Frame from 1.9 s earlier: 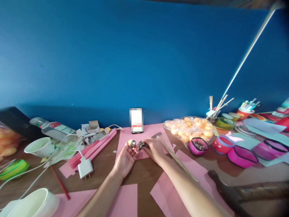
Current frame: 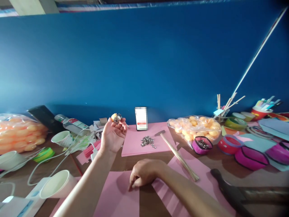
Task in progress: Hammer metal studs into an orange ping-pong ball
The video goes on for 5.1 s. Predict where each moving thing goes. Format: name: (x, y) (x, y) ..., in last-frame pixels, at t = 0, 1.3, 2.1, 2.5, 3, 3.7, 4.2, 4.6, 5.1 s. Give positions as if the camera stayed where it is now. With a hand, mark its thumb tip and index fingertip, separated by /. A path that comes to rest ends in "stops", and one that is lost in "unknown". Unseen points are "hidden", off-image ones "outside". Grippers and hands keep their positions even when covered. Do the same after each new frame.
orange ping-pong ball with metal studs: (116, 118) (136, 135) (137, 136) (135, 135) (135, 134) (137, 135) stops
left hand: (111, 119)/(119, 118) (139, 138)/(136, 132) stops
right hand: (136, 187)/(129, 192) (149, 141)/(148, 139) (149, 138)/(145, 137) (153, 150)/(156, 146) (154, 140)/(151, 141) (153, 139)/(149, 139) (151, 138)/(145, 136) (155, 138)/(149, 134) (154, 138)/(151, 138)

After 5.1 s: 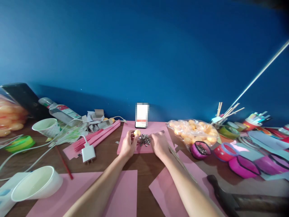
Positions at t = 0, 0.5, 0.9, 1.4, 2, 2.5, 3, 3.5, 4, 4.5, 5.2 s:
right hand: (155, 138)/(150, 137) (153, 139)/(148, 137) (149, 144)/(146, 148) (155, 137)/(150, 134) (149, 143)/(142, 143) (150, 143)/(143, 141) (152, 141)/(145, 136) (152, 141)/(145, 136) (154, 141)/(147, 137) (155, 140)/(149, 135) (154, 139)/(149, 133)

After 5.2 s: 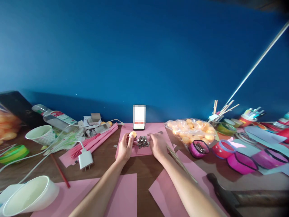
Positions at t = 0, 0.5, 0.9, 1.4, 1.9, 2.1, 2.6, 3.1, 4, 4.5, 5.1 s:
right hand: (153, 141)/(147, 135) (154, 140)/(149, 135) (143, 145)/(143, 142) (147, 142)/(143, 141) (153, 138)/(153, 140) (150, 140)/(149, 142) (148, 126)/(144, 128) (130, 171)/(124, 167) (216, 208)/(207, 191) (211, 199)/(205, 183) (156, 142)/(151, 142)

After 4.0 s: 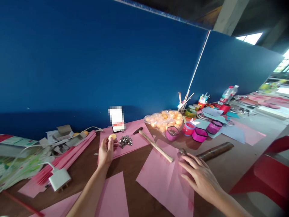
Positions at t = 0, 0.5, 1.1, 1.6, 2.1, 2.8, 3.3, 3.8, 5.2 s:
orange ping-pong ball with metal studs: (112, 138) (113, 138) (112, 138) (114, 138) (117, 138) (119, 139) stops
left hand: (112, 138)/(113, 137) (112, 138)/(113, 136) (112, 138)/(114, 137) (115, 139)/(115, 136) (120, 141)/(116, 134) (121, 142)/(119, 136) stops
right hand: (186, 173)/(180, 163) (181, 167)/(177, 157) (137, 138)/(132, 139) (133, 138)/(132, 140) (131, 137)/(128, 138) (127, 137)/(126, 138) (126, 137)/(126, 139) (126, 138)/(125, 140) (124, 140)/(123, 142)

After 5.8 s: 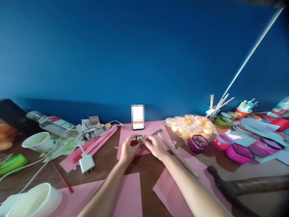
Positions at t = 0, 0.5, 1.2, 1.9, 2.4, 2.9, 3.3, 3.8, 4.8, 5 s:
small metal stud: hidden hidden hidden hidden hidden (139, 174) (139, 173) (137, 154) (142, 139) (142, 139)
right hand: (144, 140)/(143, 142) (144, 140)/(142, 142) (144, 140)/(143, 143) (144, 140)/(143, 143) (145, 139)/(144, 141) (143, 156)/(142, 156) (143, 176)/(138, 175) (138, 154)/(138, 153) (143, 140)/(143, 140) (143, 139)/(142, 140)

